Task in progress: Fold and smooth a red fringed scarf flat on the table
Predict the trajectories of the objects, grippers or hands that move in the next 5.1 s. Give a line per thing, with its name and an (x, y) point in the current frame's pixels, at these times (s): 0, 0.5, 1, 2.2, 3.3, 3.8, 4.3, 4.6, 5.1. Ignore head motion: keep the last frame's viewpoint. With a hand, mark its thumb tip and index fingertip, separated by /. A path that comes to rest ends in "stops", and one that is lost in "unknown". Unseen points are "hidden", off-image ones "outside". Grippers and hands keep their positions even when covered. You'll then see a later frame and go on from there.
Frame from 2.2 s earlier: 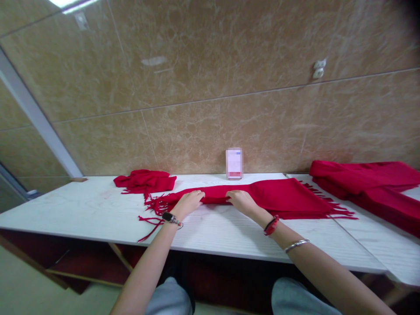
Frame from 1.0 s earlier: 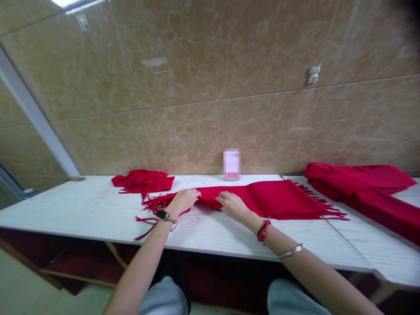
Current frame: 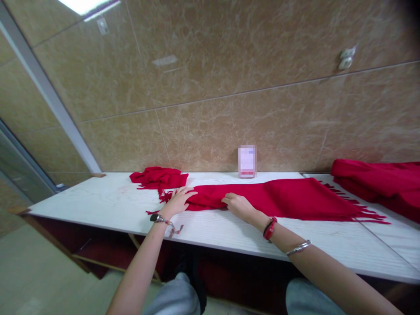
left hand: (186, 202)/(196, 194) (205, 210)/(209, 200) (195, 197)/(200, 193) (182, 198)/(188, 196) (180, 192)/(178, 190) (178, 198)/(178, 191) unknown
right hand: (227, 204)/(223, 204) (226, 202)/(223, 203) (228, 199)/(224, 196) (227, 201)/(224, 203) (230, 211)/(221, 212) (229, 211)/(218, 208) (228, 212)/(216, 209) (228, 212)/(215, 210) (228, 214)/(215, 213)

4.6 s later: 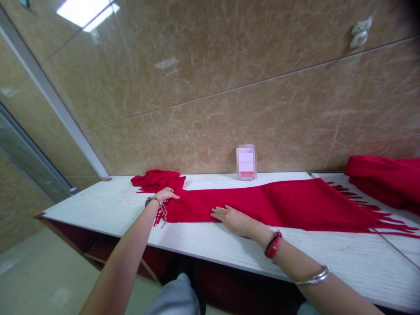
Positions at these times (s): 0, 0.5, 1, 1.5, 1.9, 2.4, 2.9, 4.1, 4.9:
left hand: (180, 196)/(177, 193) (194, 201)/(197, 195) (193, 210)/(201, 204) (190, 206)/(194, 202) (168, 199)/(164, 198) (202, 209)/(204, 200) (216, 204)/(215, 195) unknown
right hand: (222, 219)/(209, 217) (222, 221)/(208, 219) (220, 222)/(221, 204) (220, 221)/(214, 211) (220, 221)/(213, 211) (217, 223)/(214, 210) (229, 214)/(228, 204) (314, 186)/(312, 182) (272, 216)/(264, 207)

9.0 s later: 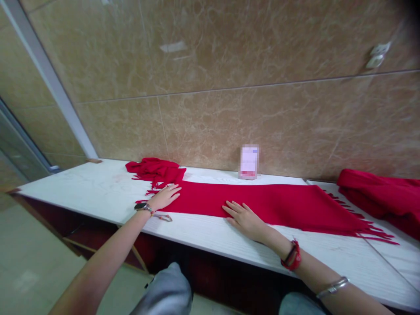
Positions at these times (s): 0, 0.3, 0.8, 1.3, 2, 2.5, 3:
left hand: (180, 194)/(183, 189) (208, 209)/(214, 202) (219, 208)/(230, 208) (230, 212)/(234, 210) (223, 210)/(227, 211) (206, 209)/(214, 211) (198, 214)/(217, 214)
right hand: (226, 219)/(222, 207) (241, 222)/(234, 209) (265, 217)/(250, 212) (257, 213)/(256, 215) (245, 215)/(244, 217) (243, 218)/(242, 220) (246, 218)/(232, 217)

